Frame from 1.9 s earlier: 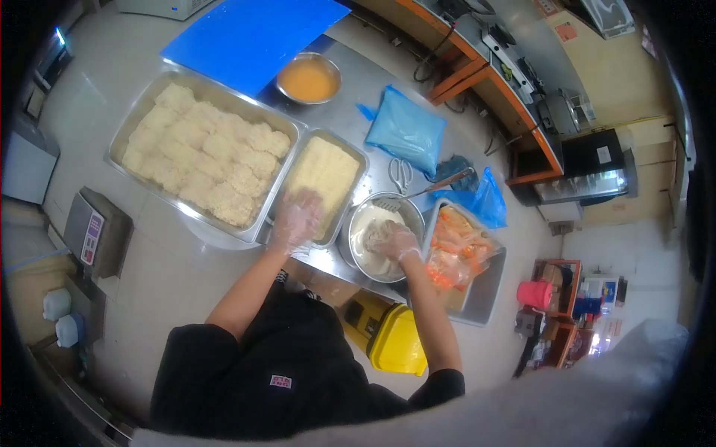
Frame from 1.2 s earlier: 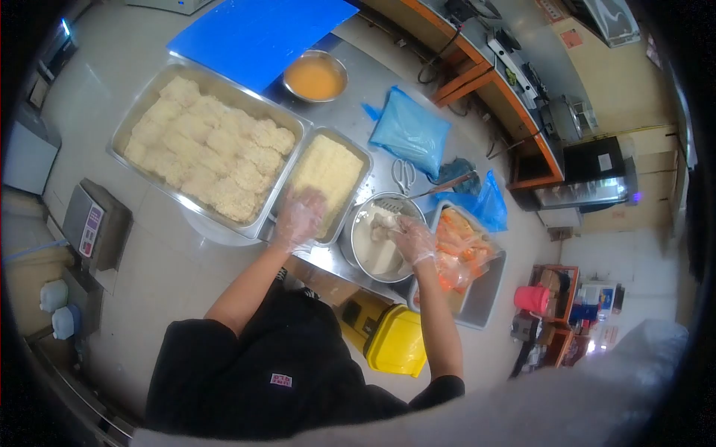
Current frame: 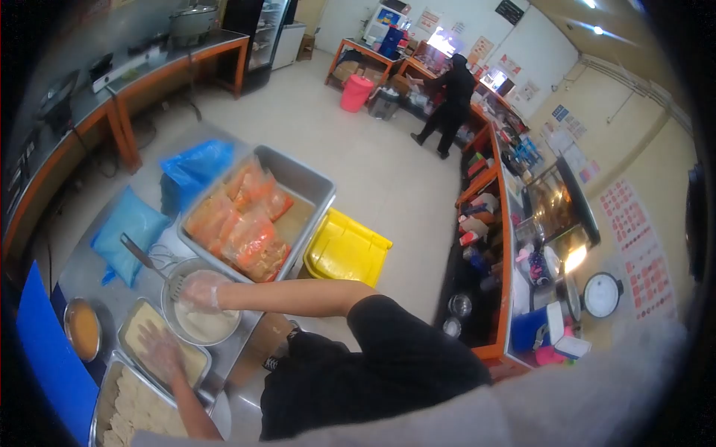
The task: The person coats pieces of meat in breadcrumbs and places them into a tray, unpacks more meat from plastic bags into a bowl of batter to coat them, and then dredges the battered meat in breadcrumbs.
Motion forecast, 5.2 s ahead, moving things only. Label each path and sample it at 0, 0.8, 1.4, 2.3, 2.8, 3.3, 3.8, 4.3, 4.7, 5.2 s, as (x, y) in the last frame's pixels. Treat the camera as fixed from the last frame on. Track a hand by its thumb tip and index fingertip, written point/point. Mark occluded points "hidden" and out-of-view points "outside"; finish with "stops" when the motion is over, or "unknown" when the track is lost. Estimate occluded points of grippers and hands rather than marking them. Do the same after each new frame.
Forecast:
coated meat piece: (188, 299) (182, 297) (178, 296) (190, 303) (170, 305) (151, 356) (155, 351) (155, 351) (155, 351) (147, 347)
left hand: (165, 331)/(149, 323) (162, 326)/(148, 313) (180, 358)/(159, 350) (173, 366)/(152, 364) (175, 369)/(153, 370) (190, 368)/(161, 384) (198, 362)/(165, 382) (173, 357)/(158, 373) (180, 369)/(167, 376) (154, 323)/(131, 330)
right hand: (195, 304)/(193, 297) (199, 303)/(196, 297) (187, 302)/(187, 298) (191, 302)/(180, 295) (165, 307)/(157, 301) (161, 353)/(152, 349) (182, 313)/(174, 304) (185, 314)/(175, 305) stops

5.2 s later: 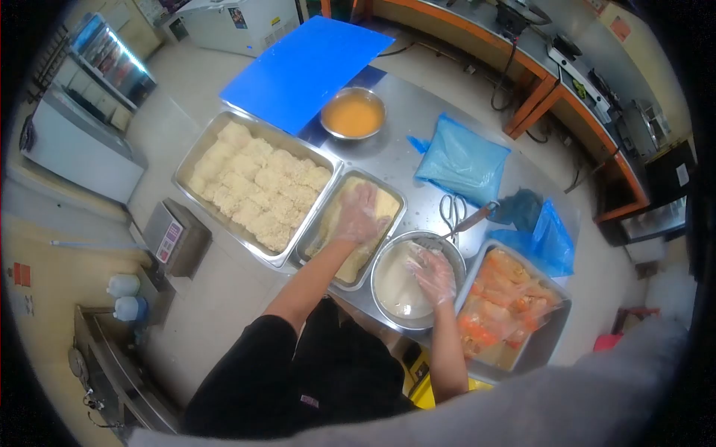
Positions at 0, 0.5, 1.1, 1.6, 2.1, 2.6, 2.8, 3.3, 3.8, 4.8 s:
coated meat piece: (358, 208) (361, 225) (352, 232) (350, 230) (347, 226) (343, 244) (349, 241) (307, 217) (240, 203) hidden
left hand: (387, 218)/(373, 187) (356, 233)/(367, 214) (368, 220)/(366, 199) (374, 225)/(368, 214) (365, 231)/(361, 214) (348, 242)/(347, 231) (346, 245)/(345, 233) (298, 210)/(295, 198) (252, 219)/(245, 220) (397, 328)/(389, 314)
right hand: (410, 265)/(416, 251) (412, 265)/(419, 249) (413, 266)/(420, 251) (413, 266)/(420, 250) (411, 267)/(418, 251) (406, 271)/(411, 256) (405, 273)/(410, 257) (408, 274)/(411, 258) (407, 273)/(411, 257) (401, 282)/(422, 263)

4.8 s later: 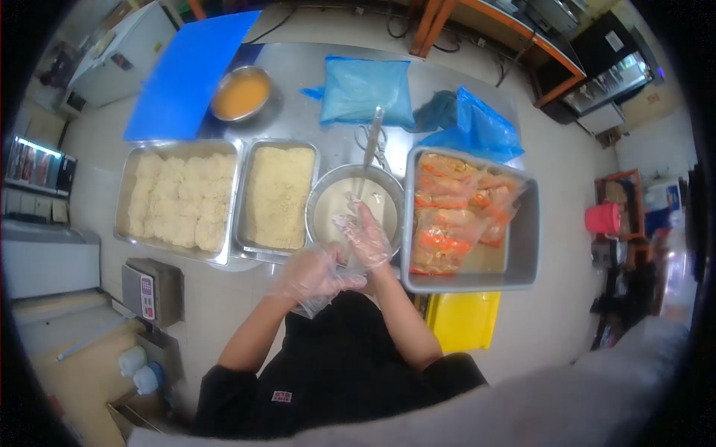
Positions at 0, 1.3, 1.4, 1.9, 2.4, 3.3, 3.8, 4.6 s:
clear and orange plastic meat bag: (494, 227) (496, 227) (495, 227) (488, 245) (486, 254) (483, 258) (481, 261) (483, 254)
left hand: (347, 271)/(334, 260) (294, 275)/(294, 281) (294, 276)/(295, 281) (310, 268)/(312, 274) (319, 261)/(319, 266) (328, 266)/(327, 267) (320, 258)/(321, 264) (275, 245)/(279, 254)
right hand: (335, 224)/(351, 198) (499, 223)/(498, 220) (498, 230)/(495, 224) (484, 239)/(481, 234) (483, 250)/(484, 245) (484, 250)/(483, 244) (481, 250)/(480, 243) (479, 252)/(478, 237)

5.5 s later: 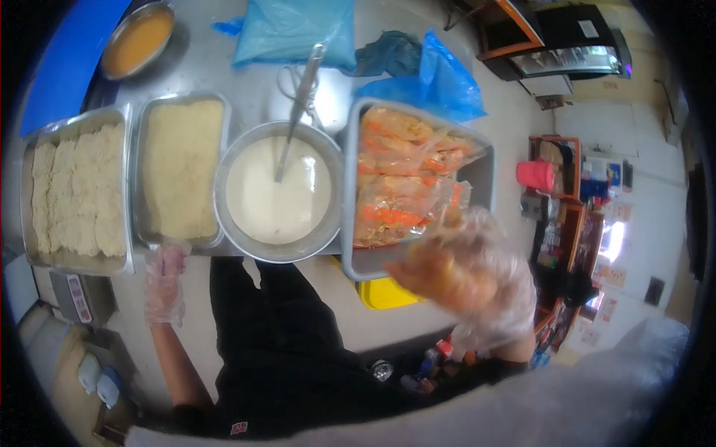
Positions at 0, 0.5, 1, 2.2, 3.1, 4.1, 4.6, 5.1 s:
raw meat piece: (442, 277) (272, 200) (266, 191) (273, 193) stops
raw meat piece: hidden hidden hidden hidden hidden (365, 192) (252, 212) (252, 212)
clear and orange plastic meat bag: (452, 207) (452, 207) (452, 207) (426, 232) (447, 243) (469, 245) (469, 245) (453, 206)
left hand: (174, 251)/(182, 258) (147, 286)/(161, 291) (134, 274)/(147, 280) (181, 285)/(192, 290) (187, 277)/(193, 275) (246, 270)/(250, 254) (164, 320)/(165, 311) (172, 284)/(174, 269)
right hand: (424, 274)/(429, 241) (256, 222)/(247, 199) (275, 198)/(271, 194) (424, 236)/(422, 226) (442, 250)/(436, 234) (379, 229)/(373, 207) (314, 188)/(285, 190) (463, 209)/(474, 190)

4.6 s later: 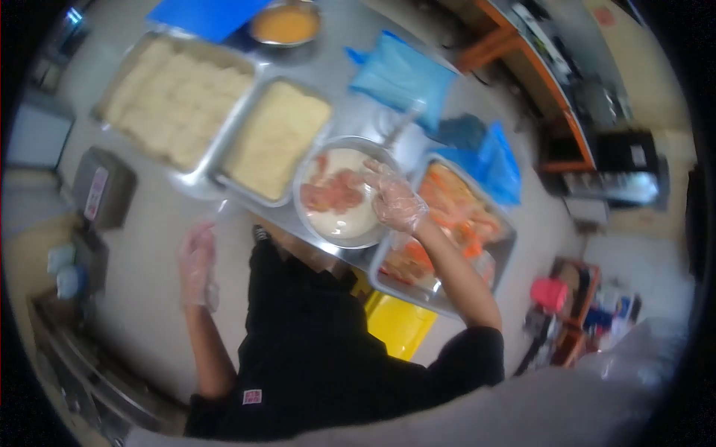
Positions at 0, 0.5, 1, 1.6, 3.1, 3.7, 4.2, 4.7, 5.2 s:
raw meat piece: hidden hidden hidden hidden (461, 230) (463, 230) (481, 232) (475, 229) (362, 205)
clear and orange plastic meat bag: (475, 257) (470, 265) (496, 263) (513, 315) (382, 318) stops
clear and orange plastic meat bag: (481, 227) (481, 227) (481, 227) (481, 227) (472, 222) (472, 229) (475, 232) (451, 237) (478, 232)
left hand: (205, 230)/(208, 226) (243, 201)/(247, 195) (266, 159)/(272, 153) (312, 165)/(313, 155) (266, 211)/(269, 204) (267, 188)/(273, 181) (253, 179)/(259, 172) (241, 186)/(246, 179) (214, 192)/(221, 185)
right hand: (382, 195)/(363, 186) (477, 276)/(491, 264) (500, 265)/(499, 264) (511, 329)/(516, 322) (464, 246)/(467, 223) (466, 244)/(464, 219) (489, 240)/(489, 219) (470, 241)/(465, 217) (371, 219)/(359, 194)

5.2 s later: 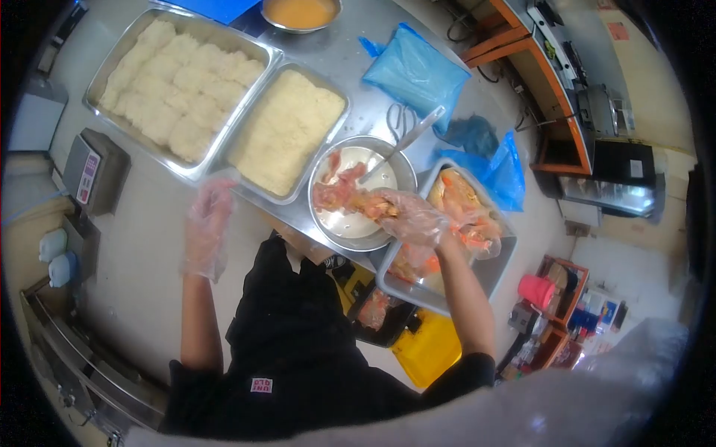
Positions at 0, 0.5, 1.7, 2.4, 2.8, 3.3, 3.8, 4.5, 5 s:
raw meat piece: hidden hidden hidden hidden hidden hidden (463, 232) (478, 233) (366, 188)
clear and orange plastic meat bag: (479, 234) (479, 234) (479, 234) (479, 234) (468, 222) (477, 232) (476, 223) (483, 237) (489, 244)
left hand: (227, 193)/(233, 185) (209, 193)/(216, 183) (216, 188)/(223, 180) (244, 186)/(250, 175) (221, 188)/(227, 176) (238, 186)/(243, 176) (254, 205)/(259, 195) (256, 187)/(262, 181) (238, 185)/(243, 177)
right hand: (385, 224)/(375, 197) (369, 215)/(368, 196) (413, 211)/(407, 202) (429, 197)/(438, 187) (465, 202)/(466, 200) (480, 230)/(477, 225) (461, 231)/(461, 222) (466, 241)/(468, 226) (371, 206)/(377, 182)

